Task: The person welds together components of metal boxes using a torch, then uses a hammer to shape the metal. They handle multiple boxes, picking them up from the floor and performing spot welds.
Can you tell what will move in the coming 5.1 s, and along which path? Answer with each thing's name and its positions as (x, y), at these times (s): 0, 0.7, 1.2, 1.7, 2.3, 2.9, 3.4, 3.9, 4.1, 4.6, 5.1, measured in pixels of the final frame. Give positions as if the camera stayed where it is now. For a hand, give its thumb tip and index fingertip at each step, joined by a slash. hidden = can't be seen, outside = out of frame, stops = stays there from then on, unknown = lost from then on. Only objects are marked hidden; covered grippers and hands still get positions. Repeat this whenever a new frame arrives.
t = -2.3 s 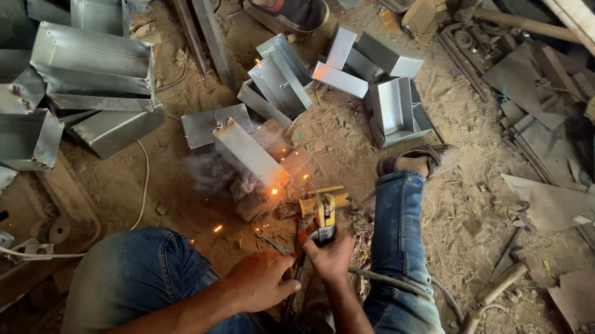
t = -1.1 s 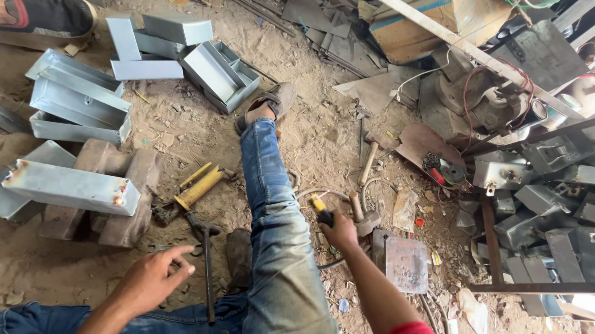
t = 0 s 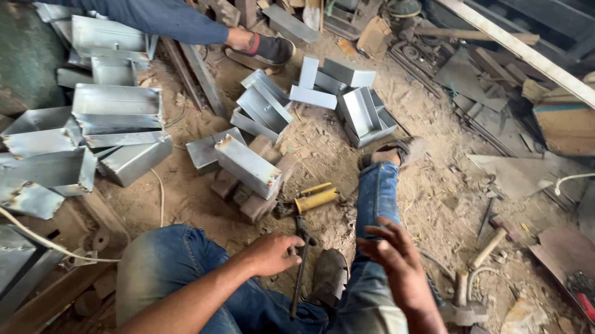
metal box with welded corners: (247, 166) (241, 163) (244, 178) (245, 176) (239, 173) stops
left hand: (299, 262)/(301, 245) (246, 185)/(245, 163) (225, 179)/(242, 158) (224, 175)/(218, 170) (202, 165)/(201, 157) (221, 166)/(194, 135) (215, 178)/(213, 174) (215, 183)/(216, 178) (214, 184)/(216, 179) (220, 182)/(218, 175) (218, 181)/(218, 171)
right hand: (384, 244)/(380, 221) (312, 249)/(315, 239) (316, 251)/(317, 241) (318, 254)/(318, 244) (317, 255)/(320, 241) (323, 261)/(321, 230) (315, 255)/(319, 240) (313, 253)/(317, 240) (319, 261)/(319, 224) (359, 262)/(390, 223) (374, 244)/(421, 225)

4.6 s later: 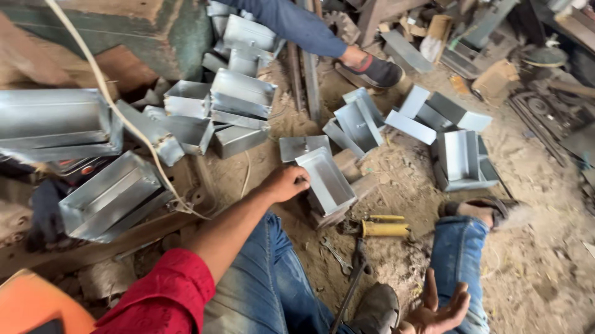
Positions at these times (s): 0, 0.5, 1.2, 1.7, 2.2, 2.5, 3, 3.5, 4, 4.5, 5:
metal box with welded corners: (325, 180) (325, 180) (325, 180) (325, 179) (328, 188) (332, 188) (166, 195) (53, 207) (59, 207) stops
left hand: (308, 187)/(308, 180) (306, 185)/(309, 177) (311, 183)/(311, 179) (306, 198)/(313, 192) (309, 197)/(311, 201) (320, 198)/(320, 198) (154, 199)/(159, 180) (62, 207)/(51, 194) (73, 218)/(63, 207) (342, 263)/(345, 225) (320, 292)/(328, 272)
right hand: (429, 323)/(477, 297) (455, 312)/(521, 317) (545, 320)/(587, 305) (397, 291)/(400, 280) (397, 291)/(400, 282) (396, 292)/(400, 282) (400, 283)/(397, 273) (397, 282)/(394, 272) (391, 294)/(390, 281) (364, 300)/(377, 276) (362, 294)/(370, 277)

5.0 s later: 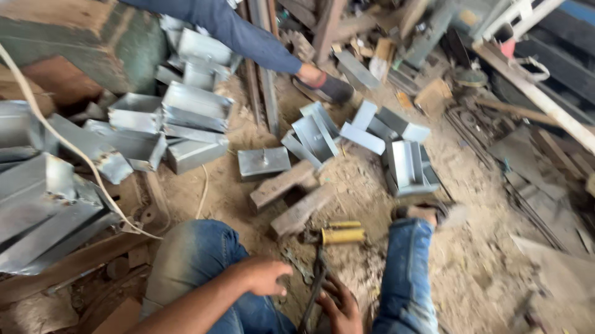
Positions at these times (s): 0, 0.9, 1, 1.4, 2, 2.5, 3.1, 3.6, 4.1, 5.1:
small metal-handled hammer: (314, 291) (321, 289) (323, 289) (344, 282) (346, 286) (351, 295) stops
folded sheet metal box: (405, 162) (405, 162) (405, 162) (405, 162) (405, 162) (405, 162) (401, 156) (399, 151) (327, 188) (296, 193)
folded sheet metal box: hidden hidden hidden hidden hidden hidden hidden hidden (376, 177) (360, 211)
left hand: (282, 297)/(289, 276) (288, 304)/(295, 284) (288, 304)/(295, 284) (286, 303)/(293, 282) (301, 279)/(307, 265) (314, 240)/(313, 239) (301, 267)/(301, 265) (296, 246)/(296, 241) (284, 190)/(282, 180) (286, 200)/(286, 186)
right hand: (323, 293)/(330, 276) (305, 324)/(310, 295) (309, 317)/(314, 293) (333, 305)/(339, 286) (328, 324)/(347, 299) (351, 288)/(365, 265) (390, 168)/(412, 160) (403, 168)/(404, 167) (352, 181)/(350, 183) (368, 270)/(359, 265)

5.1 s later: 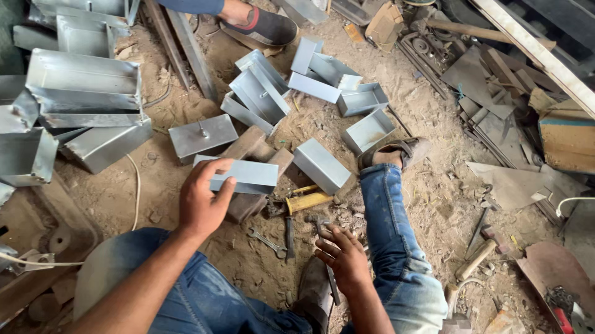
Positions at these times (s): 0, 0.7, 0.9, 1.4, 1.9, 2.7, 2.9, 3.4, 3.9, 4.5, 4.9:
small metal-handled hammer: (329, 269) (329, 269) (329, 269) (329, 269) (329, 269) (322, 236) (318, 235) (322, 239) (322, 232) (260, 218) (256, 221)
folded sheet metal box: (237, 175) (250, 178) (250, 180) (246, 178) (248, 184) (240, 181) (236, 182) (243, 184) (240, 187) (239, 180) (239, 181)
left hand: (233, 180)/(229, 163) (240, 190)/(241, 184) (241, 193)/(241, 185) (243, 193)/(239, 191) (246, 193)/(236, 199) (237, 186)/(227, 194) (231, 186)/(223, 201) (223, 189)/(228, 190) (264, 166)/(258, 160) (268, 153)/(252, 176) (274, 155)/(259, 166)
right hand: (339, 231)/(331, 226) (340, 218)/(332, 215) (339, 222)/(332, 219) outside/(524, 182) (313, 248)/(317, 232) (313, 253)/(317, 248) (313, 253)/(322, 244) (322, 260)/(326, 254) (318, 250)/(318, 238) (255, 240)/(253, 231) (257, 238)/(252, 237)

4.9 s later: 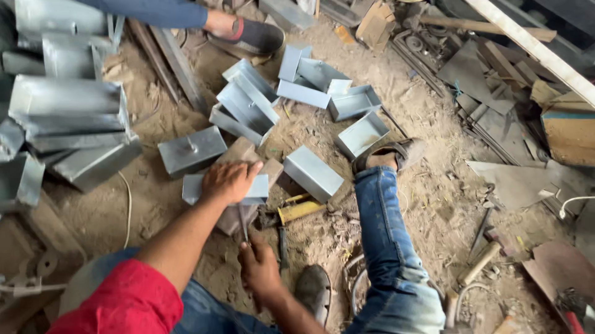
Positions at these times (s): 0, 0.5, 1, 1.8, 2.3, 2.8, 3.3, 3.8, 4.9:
small metal-handled hammer: (244, 228) (259, 249) (261, 241) (414, 276) (406, 258) (451, 253) (440, 256) (438, 257) (425, 256)
folded sheet metal box: (226, 189) (223, 187) (229, 189) (244, 183) (247, 177) (236, 171) stops
left hand: (260, 162)/(247, 173) (254, 162)/(242, 178) (255, 168)/(247, 171) (250, 175)/(258, 162) (253, 191)/(265, 155) (62, 161)/(118, 135) (76, 167)/(128, 142) (71, 168)/(123, 143) (70, 163)/(124, 143)
right hand: (245, 245)/(241, 244) (257, 269)/(255, 261) (254, 247)/(254, 228) (369, 229)/(362, 249) (357, 239)/(351, 233) (427, 240)/(412, 219) (424, 242)/(408, 221) (412, 240)/(410, 220) (398, 238)/(394, 220)

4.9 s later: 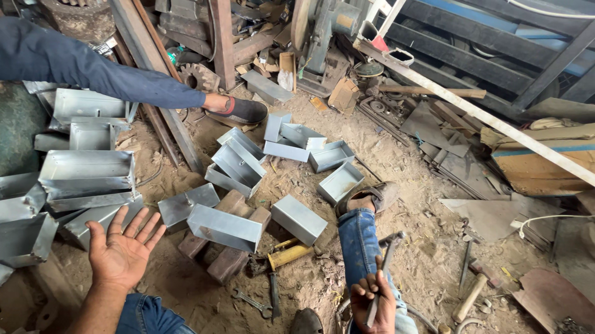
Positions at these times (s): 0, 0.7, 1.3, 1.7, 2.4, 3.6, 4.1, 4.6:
small metal-handled hammer: (383, 271) (364, 244) (371, 247) (383, 247) (320, 272) (310, 273) (303, 274) (300, 278)
left hand: (83, 223)/(128, 206) (123, 214)/(170, 203) (129, 227)/(213, 188) (140, 181)/(161, 129) (212, 268)/(211, 255) (214, 309)/(218, 285) (210, 301)/(213, 279) (213, 267)/(214, 240)
right hand: (382, 272)/(376, 256) (366, 265)/(356, 245) (367, 266)/(362, 248) (377, 267)/(372, 248) (310, 280)/(312, 283) (304, 285)/(302, 289) (298, 292)/(300, 298) (295, 291)/(296, 298)

